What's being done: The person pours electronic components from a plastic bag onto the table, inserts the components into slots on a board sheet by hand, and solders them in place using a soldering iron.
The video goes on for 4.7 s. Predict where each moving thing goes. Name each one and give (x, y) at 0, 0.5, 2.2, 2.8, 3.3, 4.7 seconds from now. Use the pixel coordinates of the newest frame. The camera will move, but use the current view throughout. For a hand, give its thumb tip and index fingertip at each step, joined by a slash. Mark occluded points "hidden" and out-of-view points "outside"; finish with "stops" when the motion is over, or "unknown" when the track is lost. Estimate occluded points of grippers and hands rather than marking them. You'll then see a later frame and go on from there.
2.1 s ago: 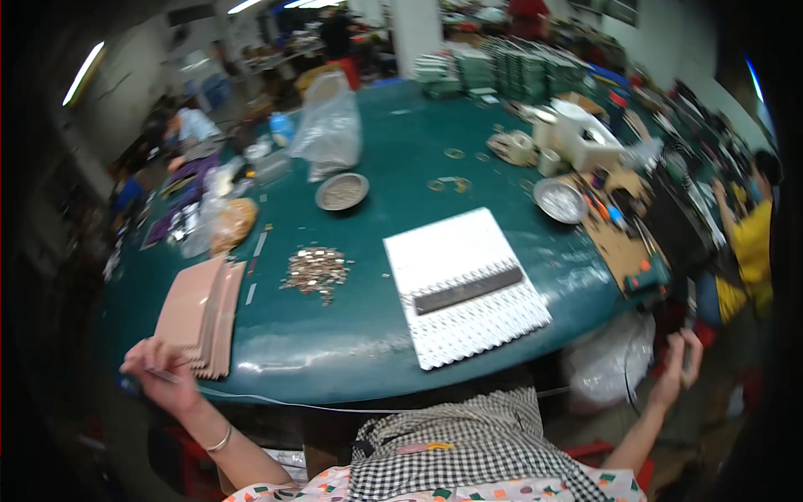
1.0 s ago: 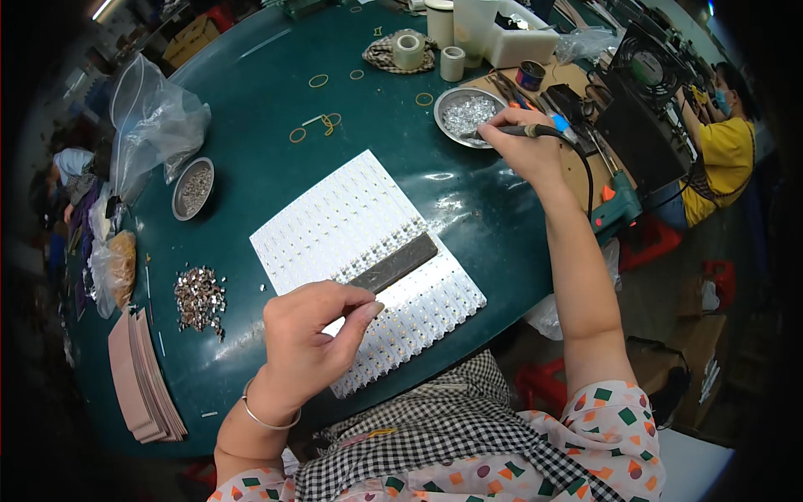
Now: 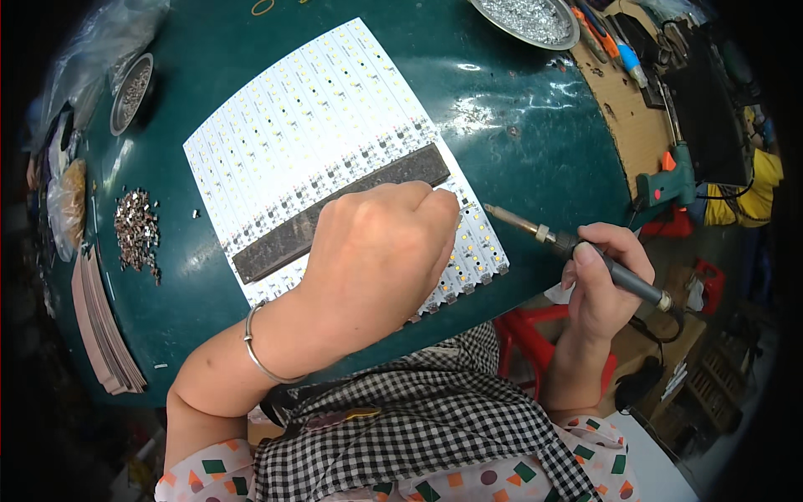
soldering iron: (583, 254) (579, 249) (566, 264) (562, 271) (548, 272) (537, 285)
thin solder wire: hidden (470, 206) (453, 216) (435, 230) (435, 225) hidden
left hand: (437, 225)/(437, 221) (441, 228)/(441, 225) (425, 234)/(427, 230) (405, 247)/(401, 245) (412, 245)/(404, 246) (394, 258)/(392, 257)
right hand: (576, 250)/(583, 226) (565, 244)/(574, 222) (544, 263)/(562, 236) (548, 273)/(565, 248) (528, 272)/(547, 244) (521, 281)/(546, 259)

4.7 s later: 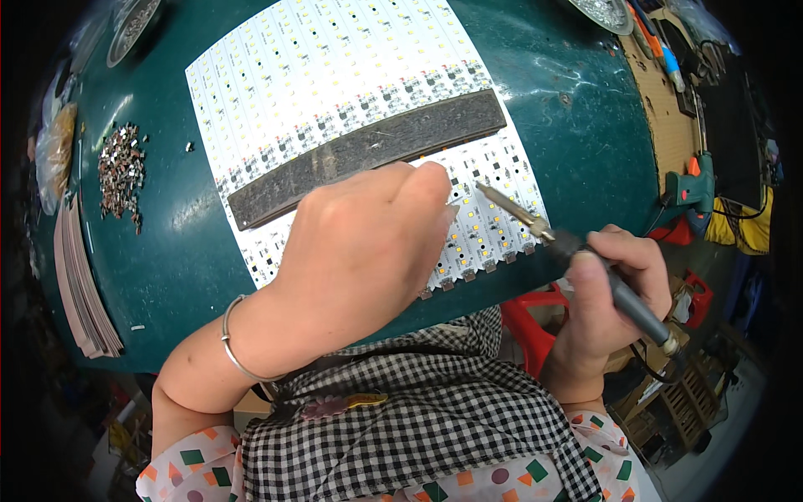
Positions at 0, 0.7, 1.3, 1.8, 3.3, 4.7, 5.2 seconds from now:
soldering iron: (583, 261) (555, 271) (539, 271) (536, 274) (510, 282) (477, 297) (491, 294)
thin solder wire: hidden hidden (414, 211) (423, 213) (375, 228) (360, 237) (348, 241)
left hand: (427, 214)/(428, 211) (414, 219)/(411, 217) (389, 228)/(386, 225) (396, 228)/(390, 224) (342, 246)/(344, 244) (332, 253)/(335, 245) (326, 248)/(327, 247)
right hand: (567, 255)/(594, 235) (530, 268)/(563, 247) (519, 272)/(550, 249) (516, 281)/(549, 257) (491, 293)/(522, 265) (458, 305)/(493, 281) (478, 305)/(521, 276)

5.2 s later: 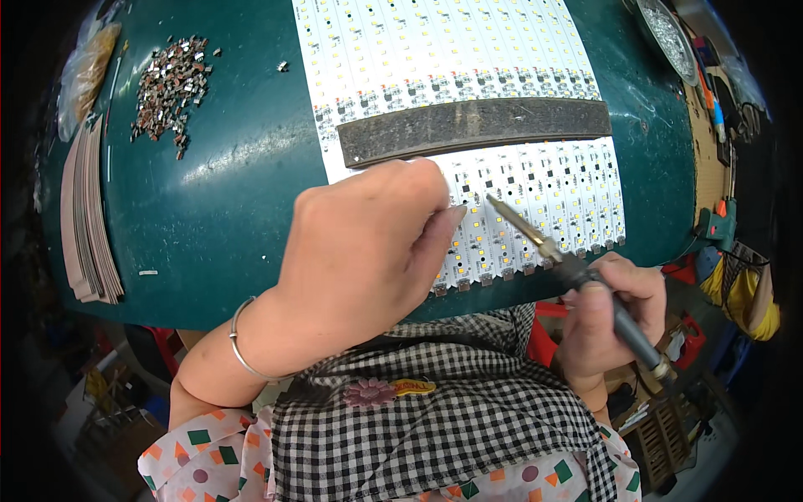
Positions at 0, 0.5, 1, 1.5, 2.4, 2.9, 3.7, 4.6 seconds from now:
soldering iron: (581, 279) (554, 281) (557, 281) (545, 284) (560, 276) (547, 280) (528, 293) (519, 299)
thin solder wire: (457, 205) (445, 206) (449, 208) (423, 212) (423, 212) (423, 211) (390, 219) (391, 222)
left hand: (430, 209)/(437, 207) (414, 217)/(423, 212) (413, 222)/(419, 219) (388, 226)/(395, 219) (397, 228)/(389, 227) (394, 226)/(401, 219) (359, 231)/(362, 226) (367, 232)/(367, 229)
right hand: (570, 288)/(607, 266) (533, 291)/(571, 267) (539, 293)/(580, 271) (524, 297)/(562, 272) (560, 293)/(591, 264) (528, 299)/(572, 271) (511, 313)/(555, 286) (497, 312)/(539, 290)

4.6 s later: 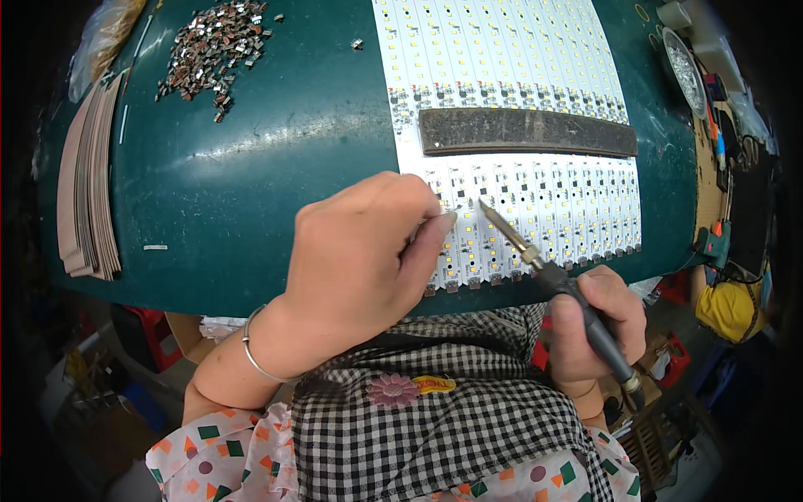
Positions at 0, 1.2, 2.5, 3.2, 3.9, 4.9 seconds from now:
soldering iron: (565, 290) (540, 289) (521, 291) (574, 262) (705, 166) (680, 180)
dark flat metal bar: (531, 129) (531, 129) (531, 129) (531, 129) (531, 129) (648, 103)
thin solder wire: (453, 211) (442, 207) (416, 209) (373, 200) (211, 315) hidden
left hand: (426, 219)/(430, 215) (419, 216)/(423, 215) (393, 221)/(392, 221) (359, 204)/(357, 205) (86, 309)/(79, 303) (405, 158)/(383, 80)
right hand: (541, 303)/(585, 281) (512, 307)/(563, 277) (493, 311)/(543, 278) (575, 275)/(600, 254) (704, 138)/(705, 124) (654, 162)/(680, 166)

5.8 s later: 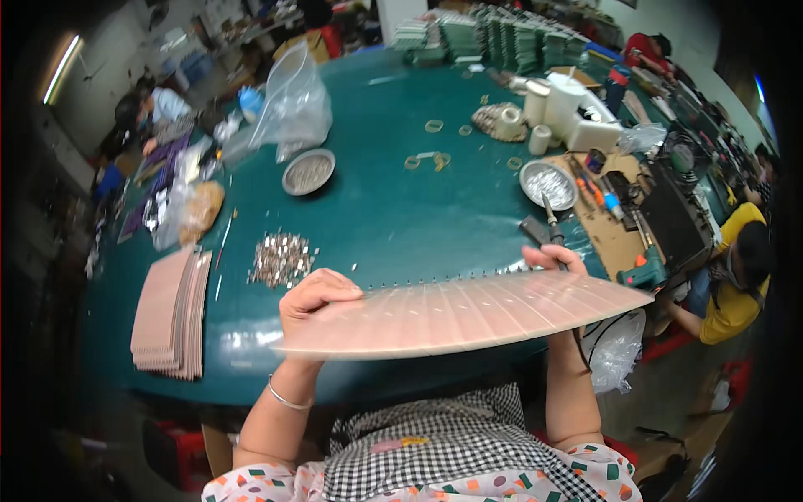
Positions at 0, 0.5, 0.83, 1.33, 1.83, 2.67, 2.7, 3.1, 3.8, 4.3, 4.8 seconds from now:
white LED board sheet with pink back: (458, 314) (470, 400) (480, 405) (486, 405) (471, 414) (442, 259) (438, 266) (438, 292) (444, 296) (443, 295) (447, 290)
soldering iron: (555, 233) (552, 266) (556, 264) (559, 263) (550, 268) (557, 243) (549, 240) (504, 311) (483, 360) (540, 293) (565, 306)
left hand: (359, 305)/(356, 295) (361, 355)/(347, 347) (360, 355)/(347, 347) (369, 334)/(359, 316) (378, 337)/(375, 323) (407, 357)/(408, 346) (415, 359)/(415, 349) (419, 356)/(425, 348) stops
right hand: (554, 278)/(544, 248) (538, 326)/(541, 297) (542, 328)/(545, 296) (549, 327)/(550, 293) (537, 332)/(540, 299) (521, 243)/(537, 219) (516, 238)/(533, 213) (514, 324)/(507, 299) (486, 363)/(487, 350) (561, 309)/(551, 285) (536, 324)/(555, 300)

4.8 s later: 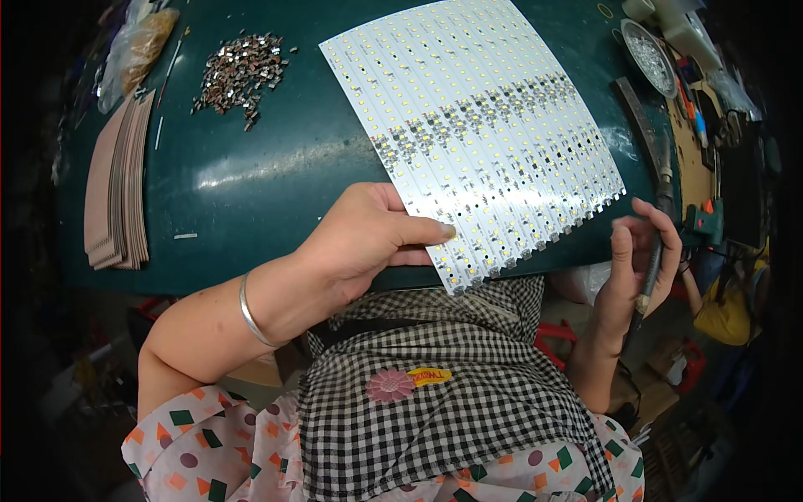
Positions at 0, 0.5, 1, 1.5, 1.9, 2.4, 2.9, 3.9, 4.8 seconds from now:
white LED board sheet with pink back: (500, 125) (524, 116) (686, 9) (573, 115) (559, 109) (647, 137) (611, 11) outside outside
soldering iron: (660, 226) (659, 232) hidden (745, 158) (748, 161) (744, 178) (735, 169) (677, 90) hidden
dark flat metal bar: (644, 133) (644, 133) (644, 133) (644, 133) (644, 133) (644, 133) (644, 133) (644, 133) (642, 116)
right hand: (616, 228)/(649, 209) (594, 211)/(661, 199) unknown

